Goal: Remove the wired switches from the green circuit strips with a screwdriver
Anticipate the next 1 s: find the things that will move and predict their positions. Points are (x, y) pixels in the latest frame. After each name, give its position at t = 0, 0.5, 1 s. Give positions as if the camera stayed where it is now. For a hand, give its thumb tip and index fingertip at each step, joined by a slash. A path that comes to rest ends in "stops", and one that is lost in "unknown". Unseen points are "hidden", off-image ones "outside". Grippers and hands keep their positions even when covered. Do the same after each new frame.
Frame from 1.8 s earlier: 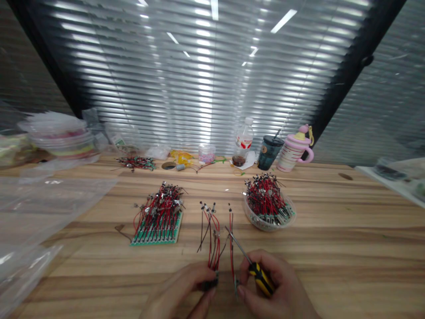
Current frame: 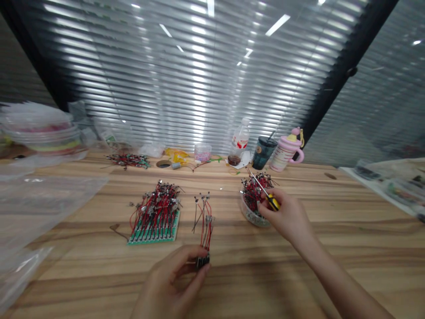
yellow and black screwdriver: (270, 198) (256, 201) (257, 216)
right hand: (262, 204)/(262, 200) (255, 204)/(258, 210) (260, 222)/(258, 222)

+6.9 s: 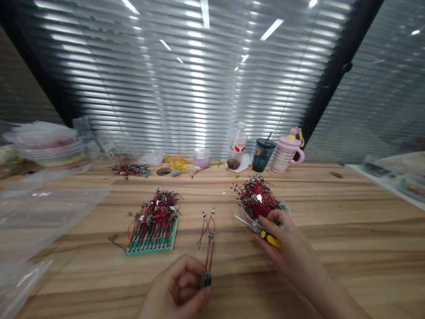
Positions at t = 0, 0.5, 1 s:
yellow and black screwdriver: (264, 234) (219, 268) (228, 280)
short circuit strip with wired switches: (208, 264) (190, 246) (199, 244)
left hand: (210, 286)/(203, 282) (200, 264)/(191, 257) (202, 263)/(201, 251)
right hand: (260, 232)/(255, 224) (242, 293)/(220, 269) (233, 288)/(223, 287)

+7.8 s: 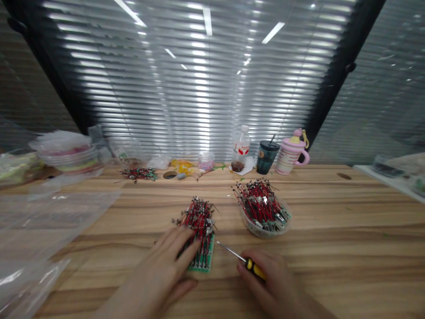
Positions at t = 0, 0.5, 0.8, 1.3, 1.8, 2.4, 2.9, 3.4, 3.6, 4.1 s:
yellow and black screwdriver: (248, 263) (247, 264) (250, 254) (249, 255) (249, 257) (231, 232) (211, 224) (212, 226) (215, 219) (208, 229)
green circuit panel with red wires: (198, 237) (197, 235) (195, 231) (194, 239) (195, 236) (179, 229) (181, 237) (186, 235) (173, 231) (165, 237)
long circuit strip with wired switches: hidden hidden hidden hidden hidden hidden hidden hidden (203, 217) (193, 228)
left hand: (189, 265)/(198, 243) (177, 271)/(199, 263) (174, 265)/(202, 256) (185, 271)/(203, 267) (187, 265)/(205, 263) (174, 226)/(177, 225) (183, 227)/(182, 219) (189, 227)/(188, 219) (180, 220)/(177, 212) (183, 227)/(175, 221)
right hand: (244, 265)/(236, 271) (238, 264)/(236, 276) (243, 258)/(244, 270) (241, 257)/(245, 272) (239, 259)/(243, 273) (210, 239)/(221, 241) (196, 232)/(201, 227) (203, 230)/(200, 223) (205, 223)/(204, 218) (199, 232)/(198, 225)

